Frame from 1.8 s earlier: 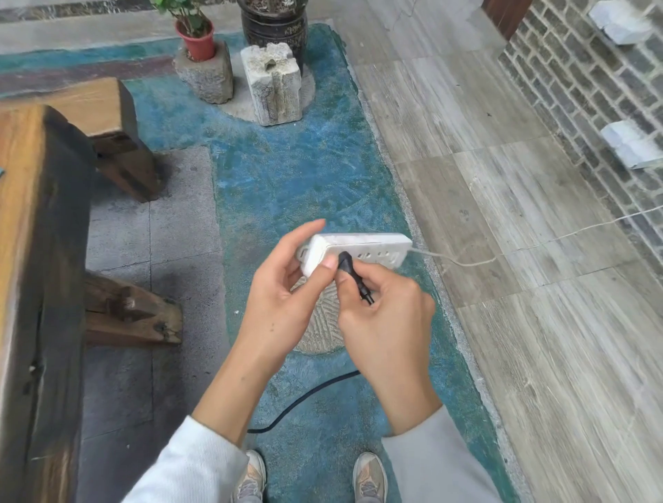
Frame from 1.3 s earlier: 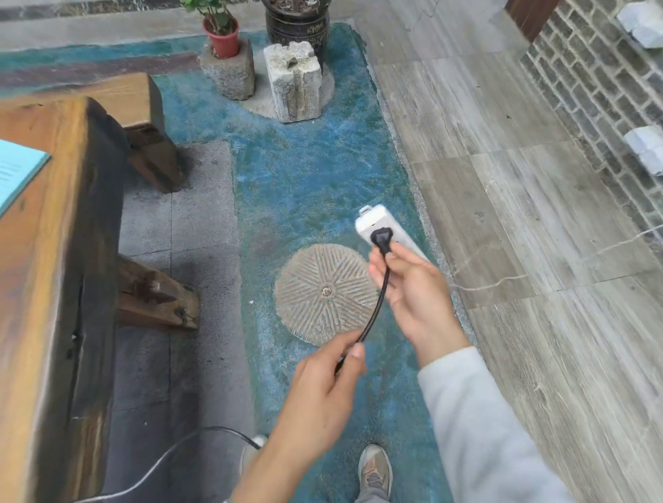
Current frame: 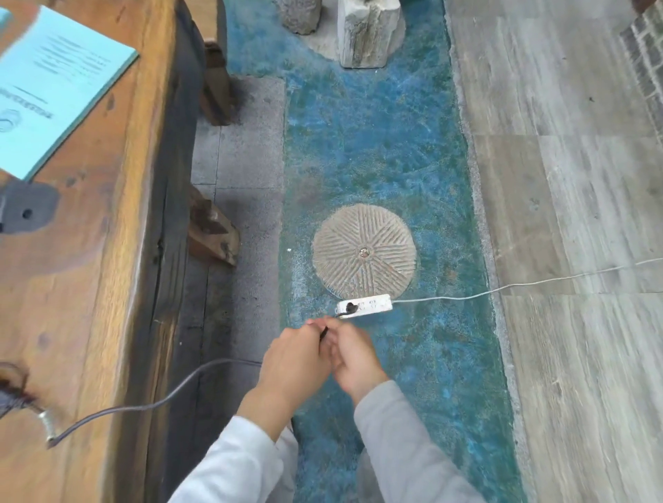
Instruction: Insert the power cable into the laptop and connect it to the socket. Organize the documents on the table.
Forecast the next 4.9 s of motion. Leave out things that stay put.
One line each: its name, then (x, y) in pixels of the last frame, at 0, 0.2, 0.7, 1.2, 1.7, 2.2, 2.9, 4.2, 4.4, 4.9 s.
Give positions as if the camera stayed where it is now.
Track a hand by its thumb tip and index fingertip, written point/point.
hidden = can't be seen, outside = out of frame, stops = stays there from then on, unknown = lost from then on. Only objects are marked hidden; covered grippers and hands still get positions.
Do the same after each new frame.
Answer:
white power strip: (365, 306) (358, 317) (351, 313) stops
black power cable with plug: (350, 309) (344, 322) (336, 317) stops
left hand: (325, 338)/(323, 336) (301, 348)/(295, 346) (239, 358)/(227, 373) (240, 370)/(230, 371) (338, 337)/(290, 297) (240, 196)/(135, 137) (29, 84)/outside outside outside outside/(36, 92)
right hand: (318, 326)/(315, 324) (305, 334)/(301, 332) (275, 355)/(266, 356) (314, 348)/(314, 342) (467, 298)/(477, 250) (373, 137)/(399, 41) outside outside outside outside

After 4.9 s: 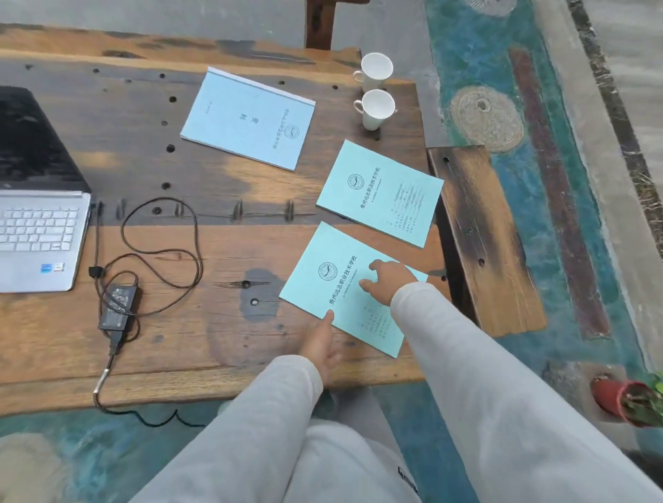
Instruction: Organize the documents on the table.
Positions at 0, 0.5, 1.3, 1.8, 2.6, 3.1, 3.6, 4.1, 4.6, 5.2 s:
green booklet: (352, 287) (354, 289) (334, 272) (276, 237) (241, 236) (238, 239) (230, 239) stops
light blue document with white spine: (249, 118) (249, 118) (249, 118) (249, 118) (249, 118) (249, 118) (249, 118) (262, 127) (238, 85) (227, 212)
left hand: (333, 311)/(333, 317) (344, 321)/(354, 321) (313, 260)/(310, 264) (231, 226)/(233, 228) (192, 226)/(189, 228) (192, 232)/(185, 225) (234, 117)/(234, 95) (262, 98)/(260, 83) (230, 50)/(226, 59) (181, 197)/(184, 199)
right hand: (363, 282)/(373, 267) (369, 263)/(374, 243) (343, 242)/(346, 263) (309, 229)/(306, 219) (272, 233)/(275, 225) (268, 232)/(278, 220) (262, 140)/(252, 157) (266, 148)/(250, 159) (260, 133)/(249, 147) (264, 204)/(259, 206)

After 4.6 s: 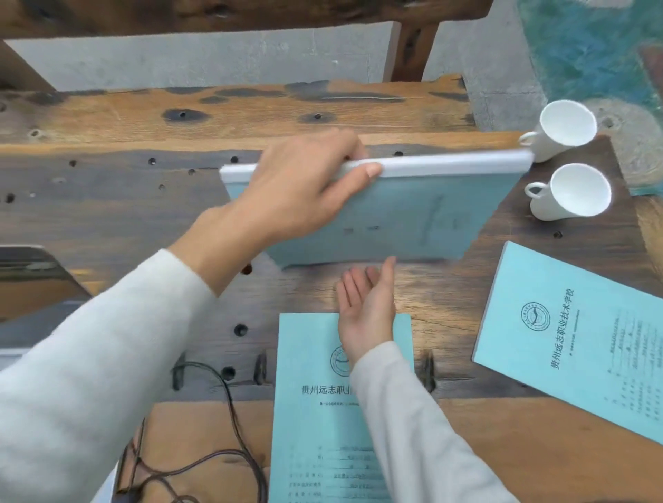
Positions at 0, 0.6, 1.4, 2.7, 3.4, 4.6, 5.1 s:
light blue document with white spine: (373, 207) (336, 389) (342, 428) (337, 419) (337, 419) (337, 419) hidden
green booklet: (580, 337) (580, 337) (580, 337) (580, 337) (580, 338) (363, 419) (340, 421)
left hand: (375, 160)/(355, 165) (268, 378)/(270, 375) (276, 419)/(278, 395) (568, 416)/(555, 395) (620, 391)/(636, 392) (298, 408)/(294, 395) (276, 411)/(273, 396)
right hand: (386, 257)/(359, 264) (403, 392)/(392, 389) (400, 442)/(404, 434) (583, 325)/(569, 342) (621, 275)/(599, 272) (427, 417)/(429, 401) (395, 415)/(396, 406)

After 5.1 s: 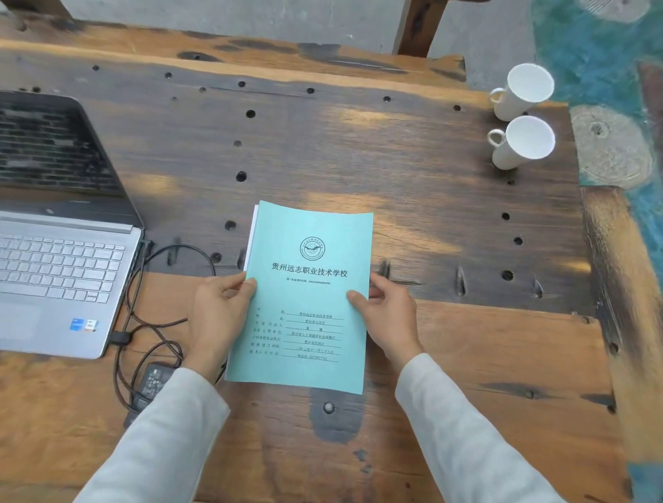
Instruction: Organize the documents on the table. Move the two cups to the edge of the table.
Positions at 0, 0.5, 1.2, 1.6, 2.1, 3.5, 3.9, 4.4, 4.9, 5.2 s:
white cup: (524, 142) (524, 142) (524, 142) (524, 142) (524, 142) (527, 187) (544, 281) (533, 469) outside outside
left hand: (253, 278)/(252, 273) (252, 285)/(244, 273) (250, 286)/(248, 277) (311, 214)/(301, 203) (500, 93)/(481, 109) (504, 175)/(516, 177) (540, 284)/(537, 276) (515, 485)/(525, 470) outside outside
right hand: (350, 293)/(350, 280) (357, 298)/(353, 292) (360, 295)/(358, 288) (439, 247)/(451, 237) (514, 154)/(570, 139) (519, 213)/(539, 166) (531, 321)/(545, 240) outside/(527, 422) outside/(498, 475) outside/(494, 479)

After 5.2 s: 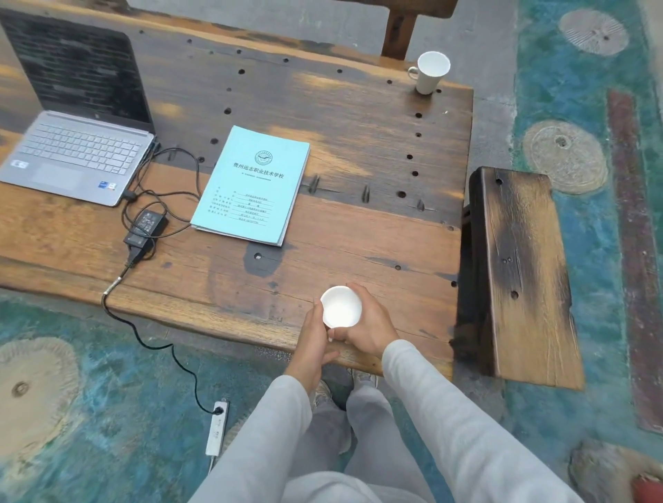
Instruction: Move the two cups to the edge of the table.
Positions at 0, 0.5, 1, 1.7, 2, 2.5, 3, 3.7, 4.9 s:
white cup: (431, 71) (431, 71) (431, 71) (431, 71) (431, 71) (432, 66) (432, 59) (430, 119) (398, 313)
left hand: (320, 297)/(333, 304) (320, 303)/(330, 307) (319, 224)/(312, 231) (432, 35)/(416, 63) (436, 26)/(419, 51) (440, 31)/(430, 58) (423, 35)/(436, 46) (422, 105)/(433, 108) (417, 331)/(402, 313)
right hand: (330, 336)/(345, 287) (329, 339)/(344, 289) (386, 240)/(416, 219) (443, 75)/(464, 59) (433, 74)/(459, 55) (423, 69)/(448, 61) (424, 76)/(441, 45) (424, 140)/(434, 105) (404, 331)/(399, 294)

